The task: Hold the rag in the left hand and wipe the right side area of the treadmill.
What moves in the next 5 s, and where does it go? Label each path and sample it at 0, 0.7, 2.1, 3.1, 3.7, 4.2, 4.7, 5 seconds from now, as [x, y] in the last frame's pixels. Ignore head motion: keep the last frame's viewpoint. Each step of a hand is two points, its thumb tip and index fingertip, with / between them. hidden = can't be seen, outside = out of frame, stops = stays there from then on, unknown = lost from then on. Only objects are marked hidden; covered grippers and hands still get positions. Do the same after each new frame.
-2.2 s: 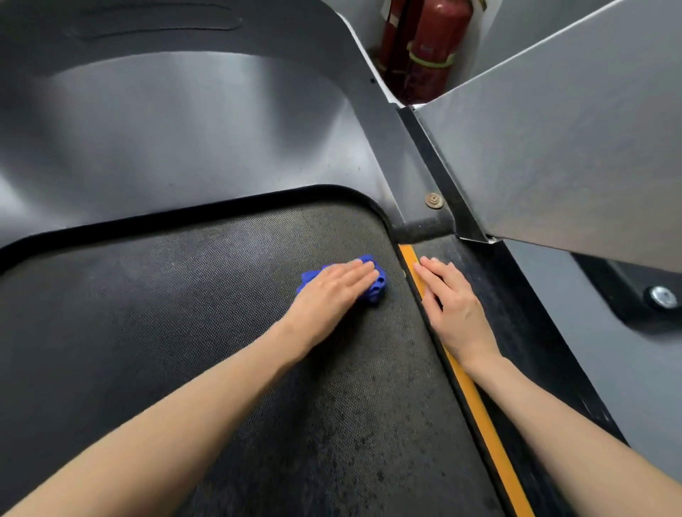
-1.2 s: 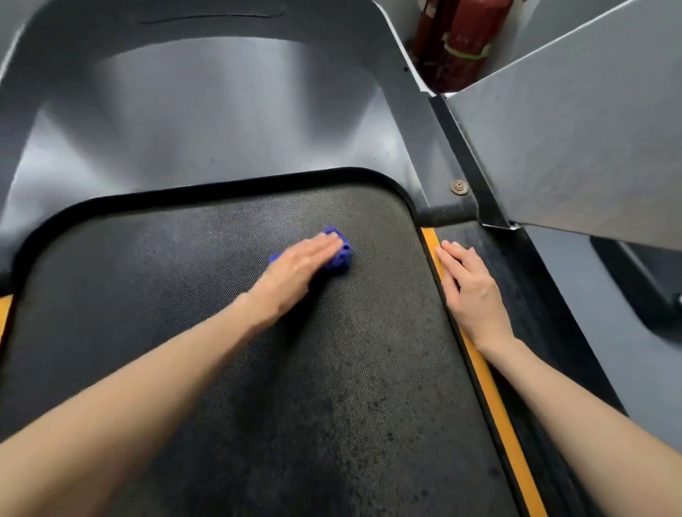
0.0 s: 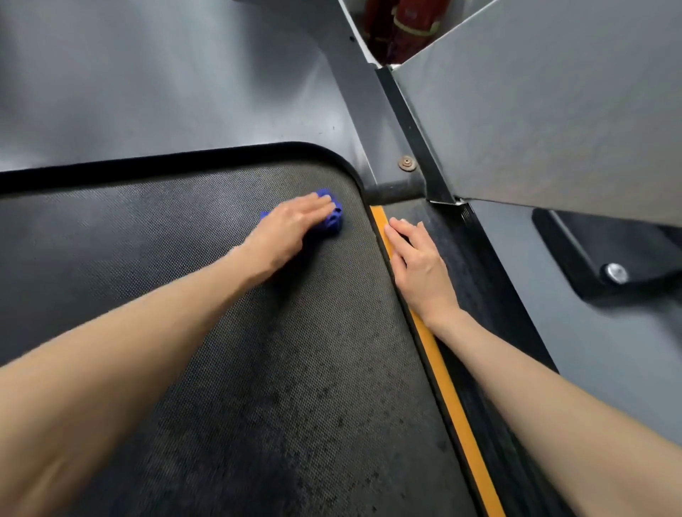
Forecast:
blue rag: [315, 214] [330, 257] [288, 227] [374, 417] [346, 305] [389, 437] [387, 403] [378, 437]
left hand: [299, 227]/[331, 211] [350, 268]/[360, 264] [256, 245]/[298, 223] [383, 446]/[410, 427] [331, 315]/[368, 278] [365, 451]/[408, 428] [364, 413]/[404, 394] [383, 466]/[411, 441]
right hand: [398, 251]/[389, 224] [398, 250]/[390, 224] [398, 248]/[390, 223] [441, 312]/[438, 287] [440, 381]/[446, 322] [442, 382]/[448, 340] [443, 384]/[440, 357] [443, 381]/[440, 355]

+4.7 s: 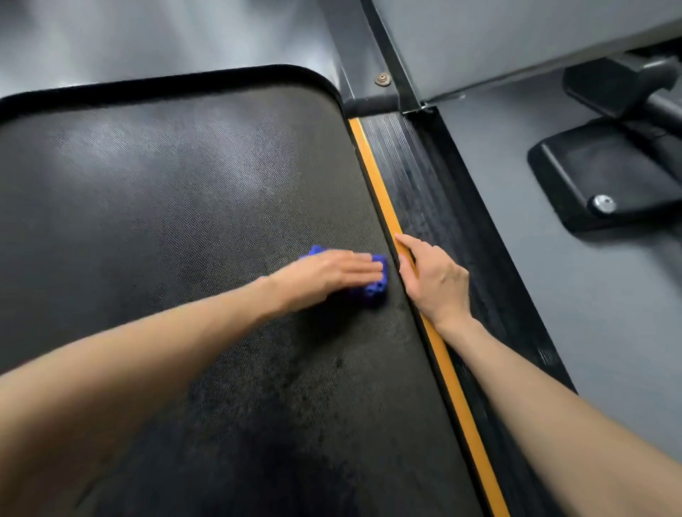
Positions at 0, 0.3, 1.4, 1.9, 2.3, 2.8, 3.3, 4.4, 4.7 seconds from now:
blue rag: [355, 271] [347, 296] [305, 278] [296, 249] [312, 225] [364, 335] [381, 350] [385, 357] [341, 255]
left hand: [334, 273]/[372, 268] [349, 313]/[376, 302] [308, 290]/[335, 271] [302, 264]/[316, 235] [297, 244]/[329, 209] [366, 349]/[402, 329] [371, 359]/[405, 346] [391, 380]/[418, 367] [331, 271]/[359, 243]

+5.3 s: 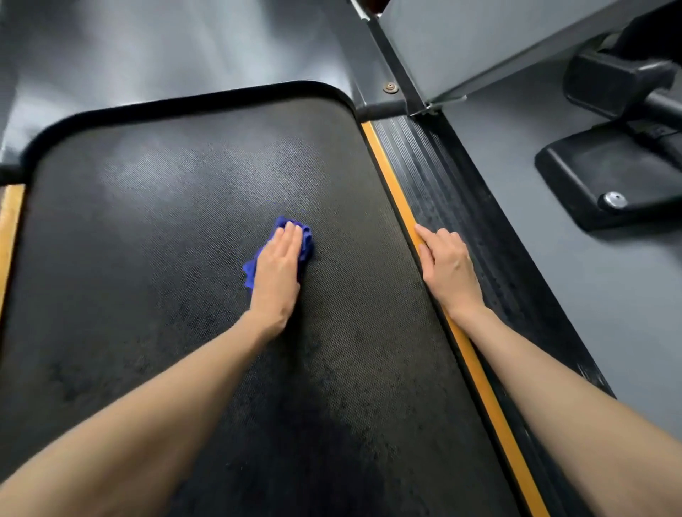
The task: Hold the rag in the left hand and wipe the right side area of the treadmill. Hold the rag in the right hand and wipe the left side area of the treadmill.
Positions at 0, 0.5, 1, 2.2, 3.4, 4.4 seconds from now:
blue rag: [280, 250] [293, 233] [297, 228] [291, 222] [69, 286] [99, 228]
left hand: [278, 273]/[293, 229] [291, 249]/[307, 212] [196, 246]/[226, 229] [0, 405]/[47, 362] outside outside
right hand: [425, 244]/[422, 223] [423, 246]/[420, 223] [268, 261]/[292, 234] [292, 258]/[291, 224] [75, 291]/[49, 276] [95, 234]/[91, 230]

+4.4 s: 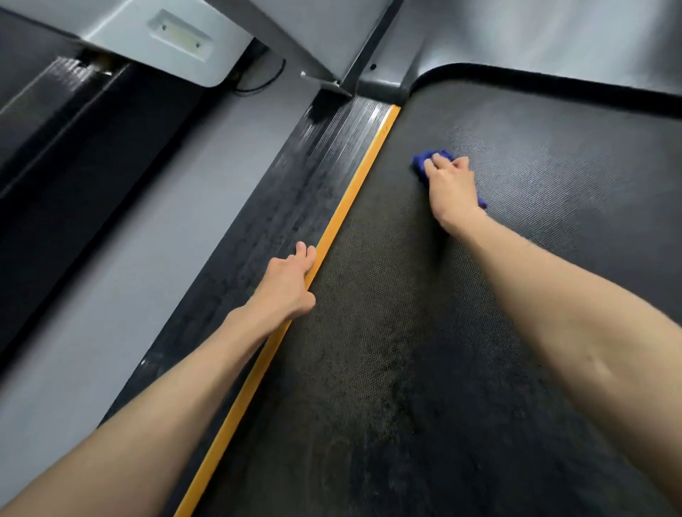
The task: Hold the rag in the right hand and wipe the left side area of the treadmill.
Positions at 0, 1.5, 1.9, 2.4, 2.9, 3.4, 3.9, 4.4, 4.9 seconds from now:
blue rag: [440, 172] [531, 284] [466, 329] [474, 323] [438, 317] [372, 327] [361, 280] [354, 315] [371, 322]
left hand: [298, 292]/[313, 237] [285, 332]/[286, 320] [292, 320]/[288, 310] [293, 317]/[291, 312] [289, 320]/[288, 308] [279, 325]/[290, 307] [276, 326]/[284, 285] [284, 331]/[287, 288] [282, 326]/[288, 292]
right hand: [438, 175]/[429, 169] [523, 305]/[527, 272] [479, 355]/[459, 321] [481, 350]/[460, 321] [440, 346]/[431, 309] [386, 339]/[365, 319] [394, 294]/[367, 268] [361, 351]/[349, 319] [351, 325]/[350, 317]

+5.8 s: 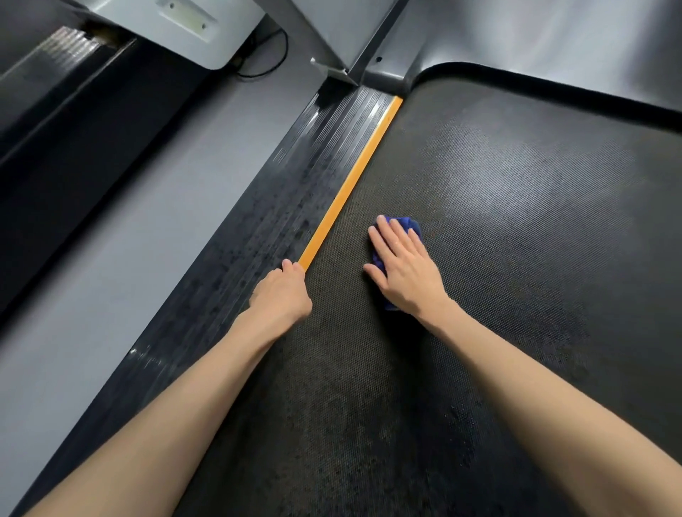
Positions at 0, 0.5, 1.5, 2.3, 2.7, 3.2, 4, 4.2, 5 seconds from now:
blue rag: [396, 250] [427, 221] [395, 206] [387, 203] [407, 209] [404, 228] [368, 323] [461, 293] [325, 357]
left hand: [290, 294]/[294, 263] [291, 299]/[296, 257] [291, 303]/[297, 255] [294, 303]/[297, 255] [293, 303]/[298, 255] [286, 303]/[297, 253] [297, 296]/[294, 266] [292, 298]/[294, 264] [268, 323]/[280, 287]
right hand: [367, 262]/[377, 225] [426, 234]/[436, 202] [393, 222]/[377, 195] [398, 227]/[382, 209] [417, 227]/[402, 211] [419, 243]/[403, 228] [374, 357]/[352, 324] [478, 329]/[458, 293] [320, 398]/[303, 366]

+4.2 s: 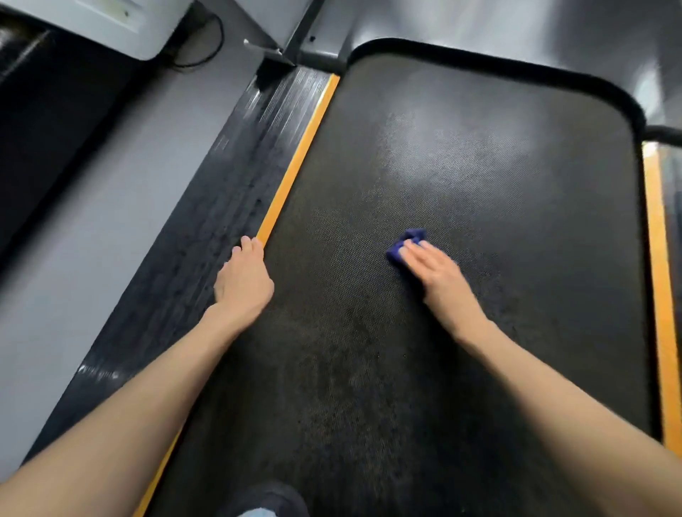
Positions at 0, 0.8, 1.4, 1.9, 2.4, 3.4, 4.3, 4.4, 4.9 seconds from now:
blue rag: [409, 249] [292, 323] [292, 279] [395, 267] [369, 325] [429, 273] [364, 361] [447, 325] [458, 355]
left hand: [253, 273]/[251, 241] [231, 297]/[239, 264] [221, 290]/[239, 273] [267, 278]/[242, 249] [258, 284]/[247, 266] [230, 316]/[241, 272] [233, 326]/[239, 274] [231, 326]/[238, 283] [224, 321]/[230, 286]
right hand: [427, 279]/[407, 250] [291, 359]/[272, 334] [312, 293]/[289, 283] [394, 288]/[384, 269] [364, 368]/[347, 322] [440, 305]/[421, 271] [377, 391]/[353, 364] [463, 360]/[443, 323] [459, 394]/[454, 347]

